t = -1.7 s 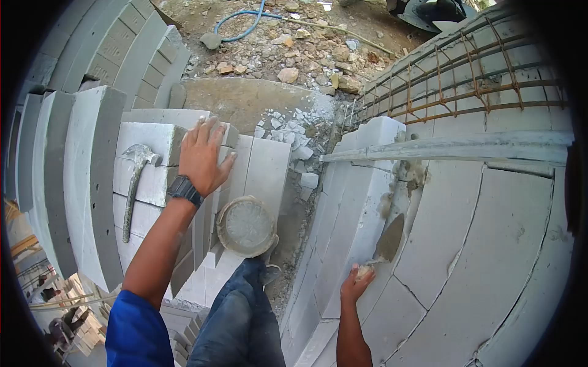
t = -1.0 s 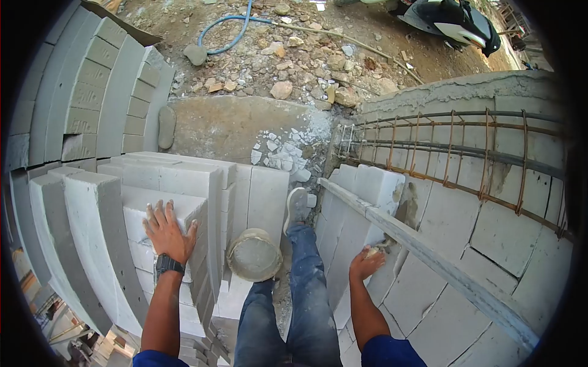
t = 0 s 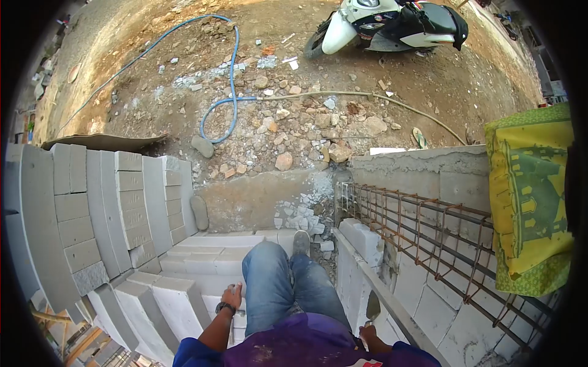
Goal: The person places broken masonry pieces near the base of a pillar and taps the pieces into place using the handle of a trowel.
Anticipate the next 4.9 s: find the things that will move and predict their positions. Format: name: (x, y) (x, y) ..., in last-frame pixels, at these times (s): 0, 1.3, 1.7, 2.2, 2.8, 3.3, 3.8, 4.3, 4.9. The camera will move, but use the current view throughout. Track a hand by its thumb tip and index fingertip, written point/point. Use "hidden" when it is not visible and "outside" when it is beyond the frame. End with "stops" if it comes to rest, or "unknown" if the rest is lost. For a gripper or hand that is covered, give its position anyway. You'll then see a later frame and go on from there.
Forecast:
wooden-handled trowel: (371, 314) (322, 209) (331, 216) (328, 214) (335, 215) stops
left hand: (240, 283)/(234, 286) (357, 186)/(369, 178) (360, 192)/(372, 185) (361, 192)/(372, 186) (341, 209)/(349, 205) (350, 209)/(356, 208) (353, 212)/(356, 211) stops
right hand: (359, 327)/(363, 329) (322, 207)/(322, 211) (322, 206)/(322, 208) (322, 209)/(319, 212) (331, 212)/(327, 213) (331, 214)/(327, 214) (332, 211)/(328, 213) (332, 210)/(329, 214) (328, 213)/(325, 215)

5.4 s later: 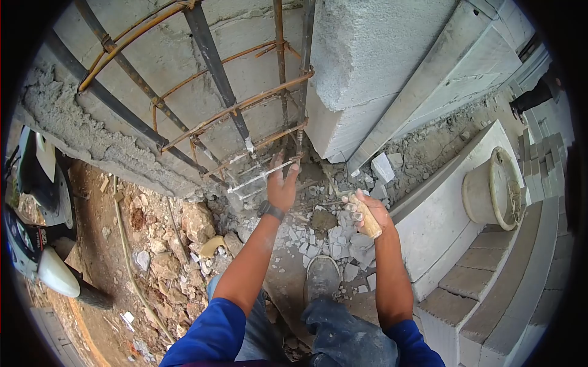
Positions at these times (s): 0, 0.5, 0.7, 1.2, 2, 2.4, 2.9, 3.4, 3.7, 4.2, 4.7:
wooden-handled trowel: (342, 195) (351, 187) (352, 188) (371, 235) (310, 198) (348, 194) (359, 195) (382, 273) (377, 280) (372, 270) (371, 264)
small white masonry chip: hidden hidden hidden hidden hidden hidden hidden hidden hidden (327, 180) (322, 165)
left hand: (296, 168)/(281, 154) (300, 171)/(287, 157) (299, 172)/(286, 157) (322, 228)/(311, 207) (291, 247)/(288, 236) (287, 258)/(284, 249) (290, 245)/(293, 246) (326, 211)/(324, 202) (348, 219)/(348, 206) (333, 185)/(325, 184) (328, 163)/(320, 166)
right hand: (359, 189)/(345, 199) (359, 173)/(350, 185) (373, 174)/(354, 188) (362, 281)/(363, 268) (293, 214)/(304, 209) (341, 219)/(351, 209) (362, 237)/(371, 219) (380, 301)/(391, 290) (372, 306)/(383, 298) (365, 299)/(375, 290) (362, 294)/(371, 288)

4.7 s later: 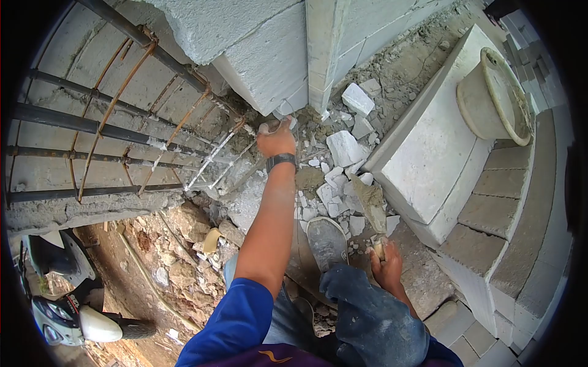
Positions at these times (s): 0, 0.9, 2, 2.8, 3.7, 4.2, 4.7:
wooden-handled trowel: (373, 214) (385, 243) (379, 235) (364, 219) (301, 123) (310, 115) (312, 135)
flat squarish white masonry piece: hidden hidden hidden (288, 133) (277, 192) (279, 196) (285, 196)
left hand: (286, 116)/(280, 122) (352, 194)/(345, 179) (348, 179)/(342, 164) (290, 139)/(283, 146) (277, 200)/(273, 201) (279, 204)/(275, 205) (284, 203)/(279, 204)
right hand: (371, 251)/(381, 241) (391, 272)/(400, 260) (382, 269)/(391, 258) (374, 254)/(382, 240) (325, 139)/(329, 122) (350, 143)/(358, 124) (328, 165)/(337, 153)

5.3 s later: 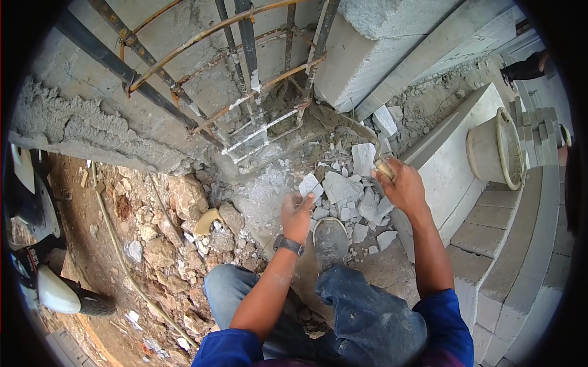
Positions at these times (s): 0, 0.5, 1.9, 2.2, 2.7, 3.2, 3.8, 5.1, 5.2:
wooden-handled trowel: (363, 136) (333, 138) (323, 133) (323, 127) (336, 155) (377, 172) (373, 156) (368, 139) (367, 143)
flat squarish white masonry piece: (311, 187) (314, 190) (301, 191) (309, 192) (312, 187) (330, 130) (319, 154) stops
left hand: (310, 194)/(301, 195) (315, 198)/(306, 198) (303, 197)/(294, 199) (311, 201)/(303, 200) (311, 195)/(303, 196) (327, 139)/(318, 139) (316, 159)/(311, 165) stops
right hand: (375, 173)/(385, 166) (338, 175)/(347, 163) (308, 160)/(314, 156) (311, 158)/(321, 152) (339, 191)/(346, 178) (387, 215)/(393, 207) (387, 193)/(393, 183) (379, 172)/(386, 161) (379, 180)/(386, 169)

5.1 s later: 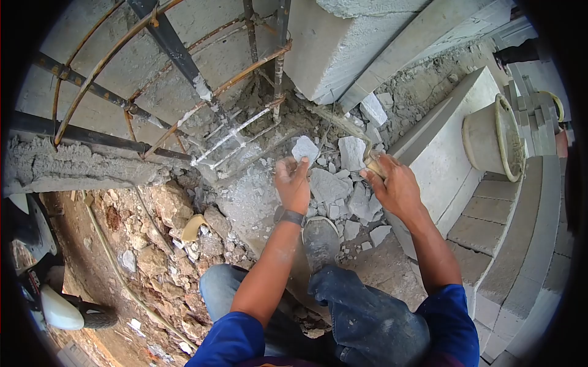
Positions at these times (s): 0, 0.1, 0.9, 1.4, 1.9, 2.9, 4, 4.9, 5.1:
wooden-handled trowel: (354, 134) (353, 138) (341, 139) (348, 125) (358, 144) (349, 155) (349, 152) (356, 234) (356, 234)
flat squarish white masonry piece: (305, 150) (303, 150) (299, 162) (299, 163) (303, 150) (300, 132) (298, 131) (300, 158) (300, 163)
left hand: (304, 157)/(296, 161) (301, 157)/(293, 160) (294, 169)/(289, 172) (295, 168)/(289, 172) (300, 160)/(292, 162) (300, 137)/(292, 141) (298, 136)/(290, 139) (300, 166)/(291, 167) (298, 171)/(290, 171)
right hand: (367, 171)/(375, 158) (367, 179)/(375, 166) (352, 175)/(359, 166) (360, 160)/(371, 158) (371, 185)/(379, 178) (346, 179)/(351, 189) (348, 183)/(355, 190) (337, 152)/(335, 159) (311, 113)/(313, 126)

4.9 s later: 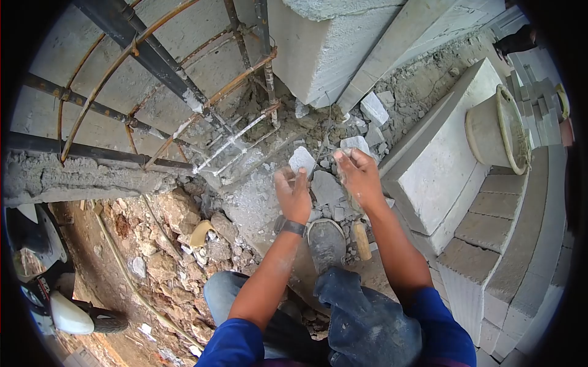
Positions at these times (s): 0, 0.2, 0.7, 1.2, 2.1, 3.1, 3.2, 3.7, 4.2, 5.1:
small white masonry chip: (301, 108) (301, 108) (328, 136) hidden hidden hidden hidden hidden hidden hidden
flat squarish white masonry piece: (301, 161) (301, 166) (302, 161) (308, 125) (308, 115) (309, 115) (310, 115) (309, 113) (309, 115) hidden
left hand: (301, 169)/(293, 171) (300, 174)/(292, 175) (301, 170)/(292, 170) (304, 131)/(295, 134) (311, 124)/(300, 114) stops
right hand: (336, 154)/(335, 161) (308, 117)/(312, 129) (335, 140)/(335, 150) (320, 139)/(321, 142) (317, 111)/(314, 117) (320, 111)/(317, 121) (320, 113)/(318, 123) (320, 112)/(316, 123) (318, 115)/(316, 127) (321, 111)/(316, 120)

